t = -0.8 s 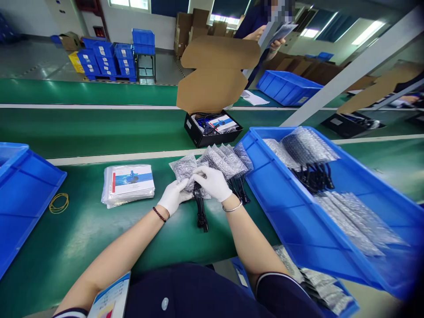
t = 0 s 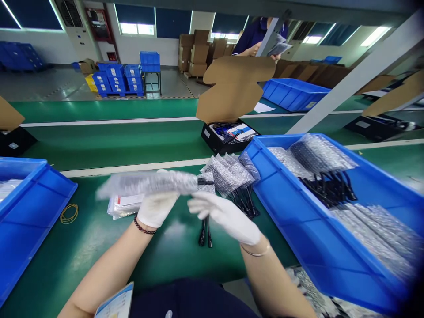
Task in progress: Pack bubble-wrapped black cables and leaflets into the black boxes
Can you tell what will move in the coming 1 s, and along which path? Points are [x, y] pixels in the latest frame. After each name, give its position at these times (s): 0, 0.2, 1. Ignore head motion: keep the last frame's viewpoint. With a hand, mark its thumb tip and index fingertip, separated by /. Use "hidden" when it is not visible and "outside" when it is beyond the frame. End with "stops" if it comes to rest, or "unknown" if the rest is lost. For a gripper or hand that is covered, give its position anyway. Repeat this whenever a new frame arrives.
bubble-wrapped black cable: [152, 184] [171, 238] [185, 156]
bagged blue and white leaflet: [129, 201] [129, 201] [138, 189]
left hand: [170, 177]/[172, 179] [167, 200]/[178, 208] [144, 194]/[146, 189]
right hand: [214, 216]/[194, 200] [206, 242]/[190, 182] [175, 165]/[170, 160]

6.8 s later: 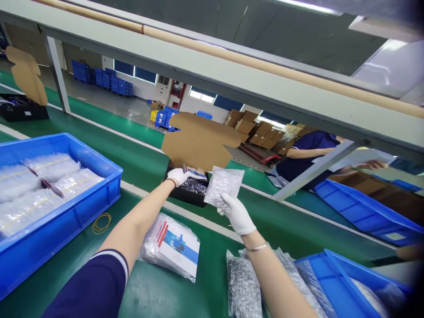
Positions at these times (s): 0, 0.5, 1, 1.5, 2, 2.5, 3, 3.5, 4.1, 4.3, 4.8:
bubble-wrapped black cable: [223, 187] [184, 172] [195, 180] [314, 253] stops
bagged blue and white leaflet: [178, 243] [178, 243] [178, 243] [178, 243] [200, 238] outside [175, 295] outside outside [218, 261] [210, 238]
right hand: [220, 192]/[219, 197] [177, 175]/[181, 174] [186, 184]/[189, 182] [198, 246]/[201, 232] [237, 244]/[229, 243] [194, 290]/[202, 303] [212, 267]/[208, 276] [192, 254]/[190, 246] [188, 260]/[197, 276] [249, 226]/[242, 233] [248, 244]/[233, 241]

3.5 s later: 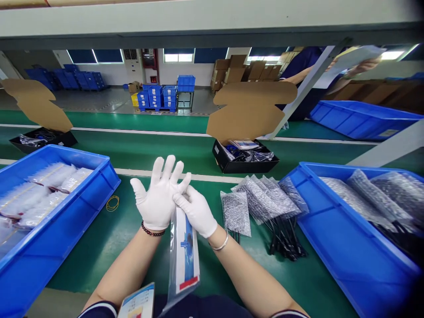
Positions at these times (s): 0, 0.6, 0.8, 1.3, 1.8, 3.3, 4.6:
bubble-wrapped black cable: [236, 213] [236, 213] [236, 213] [236, 213] [236, 213] [240, 209] [215, 244]
bagged blue and white leaflet: [185, 247] [198, 250] [205, 198] [201, 186] [201, 182] [217, 215] [215, 197]
left hand: [133, 177]/[159, 159] [136, 171]/[162, 155] [154, 182]/[166, 169] [200, 198]/[204, 191] [191, 191]/[190, 181] [207, 217]/[208, 207] [208, 210]/[213, 207]
right hand: [174, 196]/[176, 193] [173, 201]/[183, 208] [216, 162]/[215, 170] [222, 177]/[214, 180] [239, 221]/[231, 216] [240, 214]/[236, 214] [205, 228]/[209, 202]

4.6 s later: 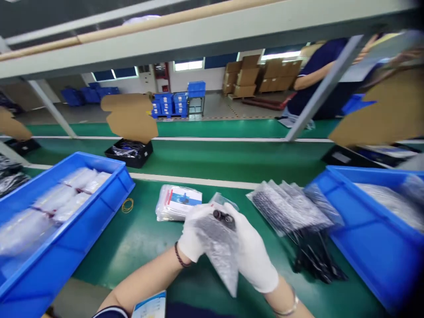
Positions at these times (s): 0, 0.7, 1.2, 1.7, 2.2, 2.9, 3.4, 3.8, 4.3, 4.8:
bubble-wrapped black cable: [220, 246] [238, 203] [240, 190] [233, 191] [241, 189] [155, 150] [165, 152] [168, 152] [177, 156] [177, 156]
bagged blue and white leaflet: [222, 201] [194, 188] [149, 154] [164, 140] stops
bagged blue and white leaflet: [184, 199] [184, 199] [184, 199] [184, 199] [184, 199] [184, 199] [184, 199] [184, 199] [191, 200] [192, 192]
left hand: [216, 214]/[222, 212] [183, 190]/[185, 195] [149, 161]/[148, 161] [160, 161]/[157, 161] [174, 168]/[174, 155] [168, 170]/[164, 169] [175, 172]/[174, 169] [169, 168]/[172, 161] [161, 178]/[163, 170] [172, 188]/[174, 181]
right hand: [214, 233]/[217, 206] [219, 211]/[219, 200] [225, 199]/[224, 194] [220, 200]/[220, 194] [232, 199]/[225, 207] [159, 152]/[162, 150] [167, 162]/[170, 159] [174, 162]/[177, 161] [205, 198]/[207, 202] [206, 191]/[208, 199]

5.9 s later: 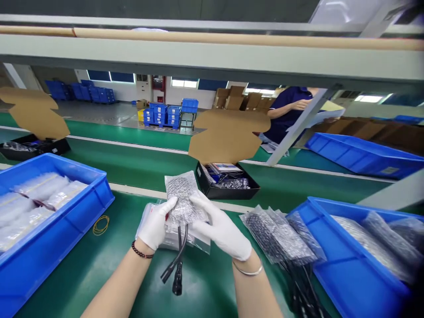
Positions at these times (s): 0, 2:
bubble-wrapped black cable: [184, 200] [208, 198]
bagged blue and white leaflet: [193, 228] [169, 197]
left hand: [179, 197]/[187, 200] [166, 205]/[163, 190]
right hand: [192, 221]/[190, 197] [200, 225]/[195, 200]

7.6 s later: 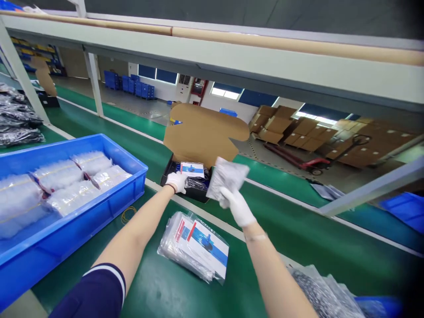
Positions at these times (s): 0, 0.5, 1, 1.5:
bubble-wrapped black cable: [227, 180] [206, 175] [189, 172] [210, 185]
bagged blue and white leaflet: [207, 243] [207, 243] [207, 243] [234, 254]

